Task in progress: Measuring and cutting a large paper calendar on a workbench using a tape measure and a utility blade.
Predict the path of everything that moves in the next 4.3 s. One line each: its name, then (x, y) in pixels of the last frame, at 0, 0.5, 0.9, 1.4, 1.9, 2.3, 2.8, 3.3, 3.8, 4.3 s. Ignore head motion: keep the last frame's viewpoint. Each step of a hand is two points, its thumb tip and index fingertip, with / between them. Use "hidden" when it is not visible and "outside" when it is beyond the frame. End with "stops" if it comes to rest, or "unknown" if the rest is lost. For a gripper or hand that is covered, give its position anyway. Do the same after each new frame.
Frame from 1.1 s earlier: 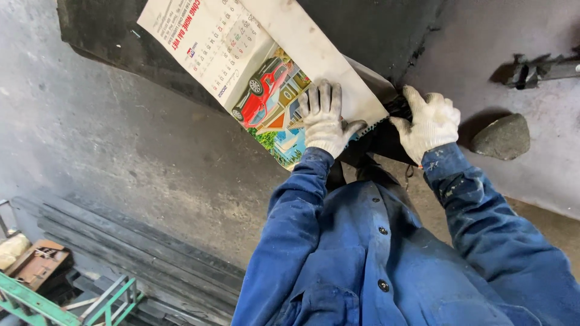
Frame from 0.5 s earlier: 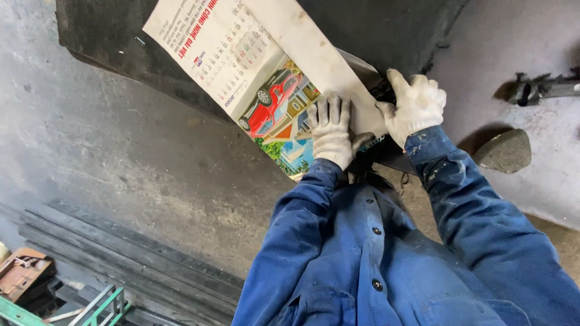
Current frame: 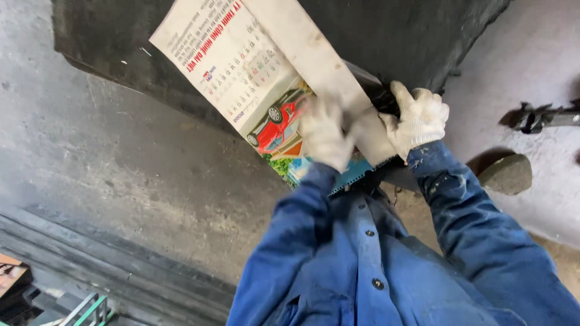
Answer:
large folded paper calendar: (276, 86) (275, 79) (269, 79) (266, 76) (268, 74) (274, 77) (272, 75) (270, 74) stops
utility blade with orange handle: hidden (403, 156) (400, 156) (395, 156) (397, 153) (406, 161) (401, 154) (392, 140) (402, 146) (393, 137)
left hand: (364, 130)/(338, 101) (349, 109)/(322, 74) (328, 83)/(302, 52) (336, 88)/(303, 54) (335, 88)/(303, 54) (326, 72)/(303, 51) (328, 73)/(299, 44) stops
right hand: (383, 118)/(393, 84) (378, 112)/(391, 78) (376, 120)/(388, 84) (369, 114)/(382, 78) (367, 111)/(380, 74) (374, 116)/(388, 81) (370, 112)/(383, 77) (363, 99)/(375, 62) (369, 102)/(383, 66) (362, 95)/(374, 57)

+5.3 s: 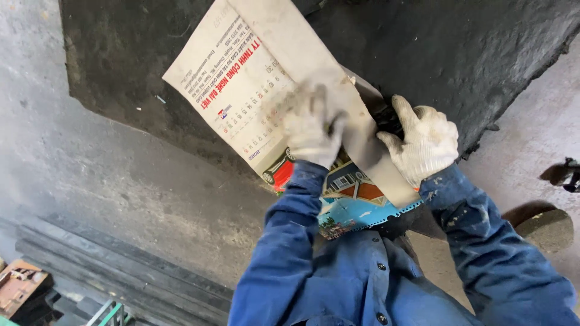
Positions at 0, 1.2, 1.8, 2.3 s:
large folded paper calendar: (292, 120) (286, 114) (282, 110) (283, 110)
utility blade with orange handle: (417, 189) (400, 168) (391, 157) (385, 149)
left hand: (346, 113)/(317, 85) (333, 95)/(305, 67) stops
right hand: (381, 137)/(396, 96) (369, 116)/(383, 76) (365, 107)/(375, 65) (359, 98)/(367, 54)

